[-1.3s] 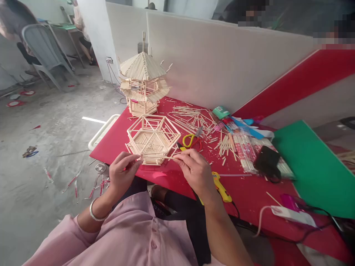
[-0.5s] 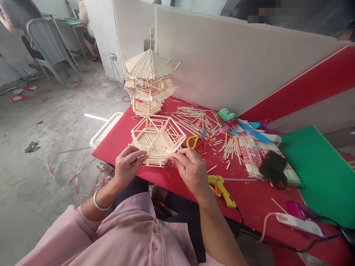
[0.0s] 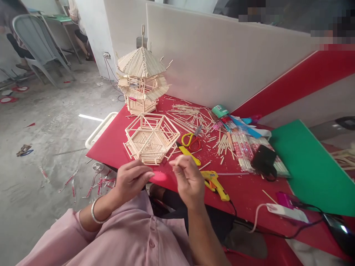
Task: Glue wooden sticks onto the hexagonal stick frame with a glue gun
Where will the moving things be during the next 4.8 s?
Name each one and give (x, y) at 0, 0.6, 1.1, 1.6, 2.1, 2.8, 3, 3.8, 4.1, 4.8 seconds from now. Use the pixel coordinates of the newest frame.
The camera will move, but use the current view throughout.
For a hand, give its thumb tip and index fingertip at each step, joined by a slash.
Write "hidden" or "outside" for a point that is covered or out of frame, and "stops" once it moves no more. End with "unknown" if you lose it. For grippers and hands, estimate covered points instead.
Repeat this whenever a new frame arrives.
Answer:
thin wooden stick: (158, 168) (154, 161) (150, 154) (149, 155) (148, 154) (149, 153) (150, 153) (149, 153) (150, 153) (177, 177)
left hand: (153, 174)/(153, 173) (131, 164)/(139, 163) (125, 156)/(134, 157) (126, 158)/(133, 158) (128, 157)/(133, 157) (133, 156)/(136, 156) (134, 155)/(136, 156) (132, 153)/(137, 156) (132, 155)/(138, 156) (171, 178)/(170, 182)
right hand: (175, 165)/(169, 164) (165, 162)/(169, 153) (167, 155)/(168, 148) (166, 157)/(164, 150) (165, 159)/(161, 148) (165, 157)/(160, 148) (166, 158)/(159, 148) (166, 158)/(160, 148) (165, 160)/(164, 149) (224, 191)/(222, 181)

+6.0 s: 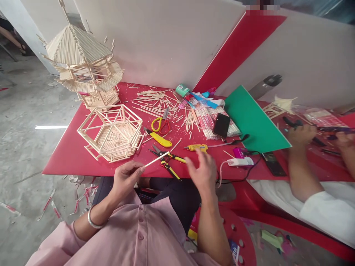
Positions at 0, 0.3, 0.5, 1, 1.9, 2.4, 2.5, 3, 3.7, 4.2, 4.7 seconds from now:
thin wooden stick: (149, 164) (155, 158) (155, 154) (158, 148) (161, 149) (161, 153) (161, 154) (159, 159) (150, 151) (161, 149) (155, 156)
black and yellow cutting pliers: (169, 161) (169, 161) (170, 165) (169, 164) (170, 162) (170, 164) (171, 165) (171, 168) (182, 168) (181, 174) (170, 160)
left hand: (146, 168)/(144, 170) (151, 161)/(150, 164) (153, 157)/(151, 159) (158, 150)/(153, 155) (157, 151)/(157, 158) (163, 154)/(154, 164) (162, 155)/(155, 164) (162, 161)/(154, 167) (160, 148)/(159, 151) (173, 151)/(175, 141) (161, 159)/(166, 151)
right hand: (187, 159)/(195, 148) (165, 174)/(174, 156) (179, 177)/(179, 160) (173, 181)/(168, 159) (171, 175)/(167, 161) (172, 177)/(167, 159) (174, 178)/(167, 158) (174, 181)/(168, 164) (186, 191)/(171, 179) (192, 203)/(170, 190) (172, 176)/(175, 154)

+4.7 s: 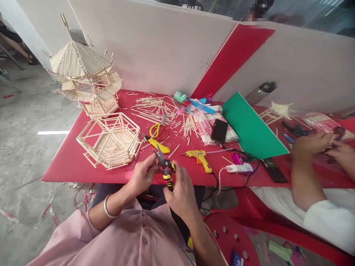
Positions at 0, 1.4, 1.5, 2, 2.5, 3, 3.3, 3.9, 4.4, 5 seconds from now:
black and yellow cutting pliers: (166, 168) (158, 173) (158, 173) (159, 170) (157, 170) (156, 170) (156, 170) (155, 171) (156, 170) (162, 168)
left hand: (158, 166)/(163, 158) (144, 171)/(154, 161) (144, 170)/(154, 162) (147, 166)/(156, 160) (144, 166)/(153, 159) (146, 165)/(154, 161) (145, 166)/(152, 162) (141, 167)/(151, 159) (148, 166)/(152, 165) (145, 168)/(145, 171)
right hand: (169, 184)/(173, 161) (158, 187)/(158, 173) (158, 187)/(159, 171) (159, 185)/(158, 167) (158, 185)/(156, 167) (157, 184)/(157, 163) (158, 184)/(158, 165) (157, 185)/(155, 166) (157, 183)/(157, 172) (158, 175)/(166, 162)

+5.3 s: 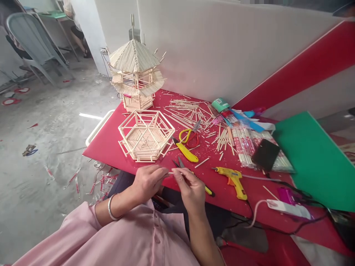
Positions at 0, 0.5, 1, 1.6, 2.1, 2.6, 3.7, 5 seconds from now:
thin wooden stick: (170, 173) (160, 168) (163, 162) (146, 159) (149, 159) (146, 157) (143, 156) (145, 152)
yellow hot glue gun: (232, 178) (232, 178) (234, 177) (182, 152) (167, 147) (165, 149) (160, 152) (187, 150)
left hand: (167, 174)/(168, 176) (160, 168)/(160, 169) (160, 160)/(159, 171) (147, 155)/(149, 166) (146, 155)/(151, 166) (145, 154)/(152, 165) (141, 152)/(147, 163) (142, 150)/(148, 160)
right hand: (176, 172)/(172, 172) (172, 167)/(167, 167) (238, 188)/(243, 185) (181, 164)/(188, 153) (165, 156)/(169, 149) (164, 157)/(166, 151) (154, 159)/(162, 153) (179, 157)/(190, 152)

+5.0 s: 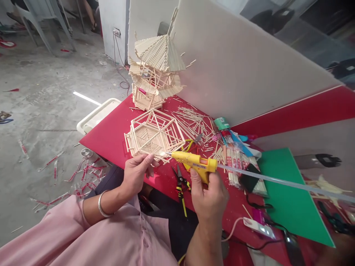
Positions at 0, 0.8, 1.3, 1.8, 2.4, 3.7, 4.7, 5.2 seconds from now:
yellow hot glue gun: (197, 163) (189, 168) (184, 165) (185, 164) (187, 163) (194, 159) (168, 149) (169, 149)
left hand: (155, 155)/(156, 165) (153, 155)/(151, 160) (151, 153)/(151, 160) (149, 153)/(150, 159) (150, 153)/(151, 158) (152, 152)/(151, 157) (151, 155)/(154, 159) (151, 152)/(155, 158)
right hand: (191, 169)/(200, 166) (189, 174)/(198, 163) (187, 171)/(193, 161) (188, 171)/(194, 163) (189, 169)/(197, 164) (192, 164)/(202, 163) (171, 155)/(177, 148) (172, 155)/(177, 148)

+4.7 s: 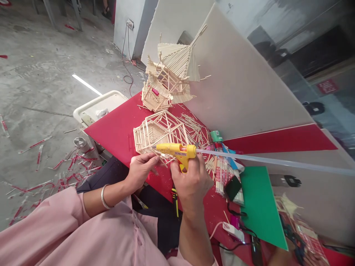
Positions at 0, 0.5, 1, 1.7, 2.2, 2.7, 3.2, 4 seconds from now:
thin wooden stick: (160, 157) (162, 157) (163, 153) (164, 154) (164, 154) (163, 153) (163, 155) (163, 151)
yellow hot glue gun: (180, 152) (180, 153) (197, 160) (201, 167) (201, 166) (212, 193) (207, 196) (207, 196)
right hand: (179, 159)/(186, 152) (181, 159)/(187, 153) (196, 165)/(202, 163) (204, 172)/(207, 171) (203, 171)/(208, 169) (205, 194)/(207, 202) (179, 176)/(178, 173) (171, 156)/(170, 152)

